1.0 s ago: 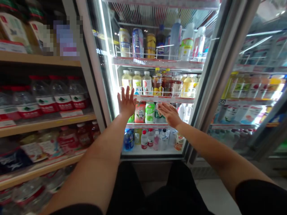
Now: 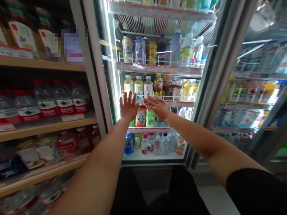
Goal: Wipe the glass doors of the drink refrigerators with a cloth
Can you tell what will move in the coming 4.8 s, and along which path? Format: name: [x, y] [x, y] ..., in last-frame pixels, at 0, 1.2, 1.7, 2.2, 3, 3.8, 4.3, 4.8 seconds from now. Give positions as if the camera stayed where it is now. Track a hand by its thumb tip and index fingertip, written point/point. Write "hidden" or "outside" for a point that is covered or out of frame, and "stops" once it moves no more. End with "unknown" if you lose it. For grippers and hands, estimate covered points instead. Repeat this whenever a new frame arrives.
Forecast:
beige patterned cloth: [151, 103] [172, 88] [187, 88] [192, 90] [189, 92] [156, 89] [146, 91] [150, 94]
right hand: [151, 106]/[143, 104] [174, 92]/[163, 85] [187, 93]/[180, 82] [194, 94]/[187, 84] [189, 97]/[185, 86] [155, 93]/[144, 85] [146, 93]/[141, 77] [169, 100]/[173, 82]

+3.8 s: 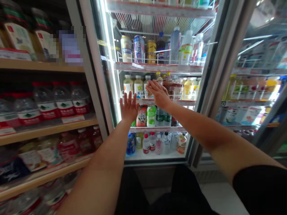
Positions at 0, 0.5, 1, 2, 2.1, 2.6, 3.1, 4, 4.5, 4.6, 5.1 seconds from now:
beige patterned cloth: [157, 89] [146, 91] [150, 94] [150, 101] [148, 94] [149, 95] [145, 94] [136, 92] [128, 94] [130, 99] [132, 109]
left hand: [138, 104]/[136, 94] [152, 104]/[147, 90] [157, 101]/[153, 93] [150, 100]/[153, 90] [148, 94]/[152, 84] [148, 98]/[153, 85] unknown
right hand: [156, 93]/[144, 85] [146, 93]/[141, 77] [170, 99]/[173, 81] [168, 104]/[174, 83] [168, 104]/[173, 83] [168, 104]/[174, 83] stops

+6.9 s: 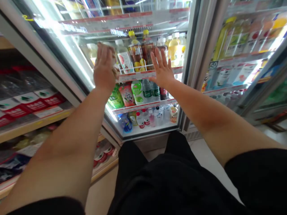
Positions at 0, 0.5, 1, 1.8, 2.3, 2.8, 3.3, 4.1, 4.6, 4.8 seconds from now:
beige patterned cloth: [109, 60] [119, 63] [119, 68] [97, 61] [96, 73] [106, 84] [106, 94] [100, 95] [104, 90] [98, 82]
left hand: [117, 68]/[111, 51] [125, 68]/[124, 56] [124, 74]/[125, 64] [110, 78]/[104, 62] [109, 85]/[105, 69] [114, 91]/[112, 79] [112, 97]/[111, 87] [108, 102]/[105, 90] [111, 96]/[106, 83] [110, 88]/[104, 75]

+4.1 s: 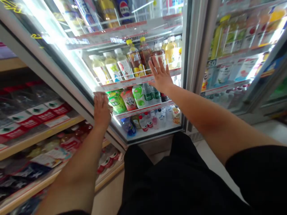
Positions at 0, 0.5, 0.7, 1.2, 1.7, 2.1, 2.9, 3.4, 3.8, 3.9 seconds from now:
beige patterned cloth: [103, 102] [107, 97] [101, 89] [110, 78] [120, 71] [136, 69] [144, 73] [140, 76] [141, 72] [140, 69]
left hand: [111, 108]/[107, 96] [114, 102]/[109, 90] [112, 94]/[106, 83] [118, 88]/[116, 75] [127, 75]/[124, 64] [140, 83]/[137, 65] [127, 87]/[121, 74] stops
right hand: [150, 81]/[148, 62] [151, 82]/[148, 62] [151, 83]/[148, 62] [151, 83]/[147, 63] [145, 82]/[136, 63] [141, 66]/[131, 53] [148, 75]/[133, 72] [147, 82]/[131, 76] [145, 75]/[132, 73] [145, 71]/[132, 68]

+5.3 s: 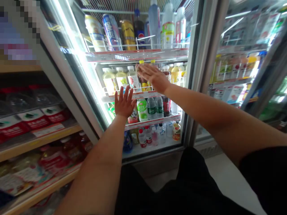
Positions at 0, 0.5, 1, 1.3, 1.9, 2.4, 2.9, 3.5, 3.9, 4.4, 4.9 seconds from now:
beige patterned cloth: [144, 72] [142, 72] [153, 68] [156, 74] [159, 87] [167, 84] [176, 83] [160, 103] [153, 105] [148, 96] [143, 83]
right hand: [150, 76]/[137, 71] [146, 77]/[131, 70] [156, 77]/[144, 70] [158, 80]/[147, 75] [164, 88]/[153, 85] [171, 89]/[162, 84] [176, 90]/[170, 81] [164, 104]/[154, 102] [155, 106]/[145, 104] [150, 100]/[141, 98] [145, 88]/[135, 82]

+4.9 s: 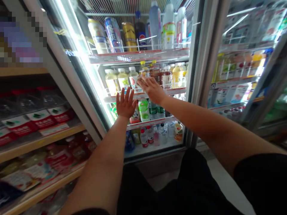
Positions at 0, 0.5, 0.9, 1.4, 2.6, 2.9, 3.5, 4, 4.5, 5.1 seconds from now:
beige patterned cloth: [144, 83] [142, 85] [153, 82] [165, 83] [171, 98] [156, 105] [146, 95] [147, 104] [142, 101] [135, 85]
left hand: [137, 101]/[134, 90] [137, 101]/[134, 90] [136, 101]/[133, 90] [136, 101]/[133, 91] [136, 101]/[133, 91] [135, 101]/[133, 91] [146, 108]/[147, 98] [145, 103]/[148, 99] [146, 105]/[149, 98] [137, 90]/[140, 80]
right hand: [146, 88]/[136, 82] [144, 87]/[135, 83] [155, 87]/[145, 82] [166, 89]/[158, 83] [171, 103]/[164, 99] [157, 109]/[149, 106] [146, 101]/[140, 91] [159, 101]/[159, 77] stops

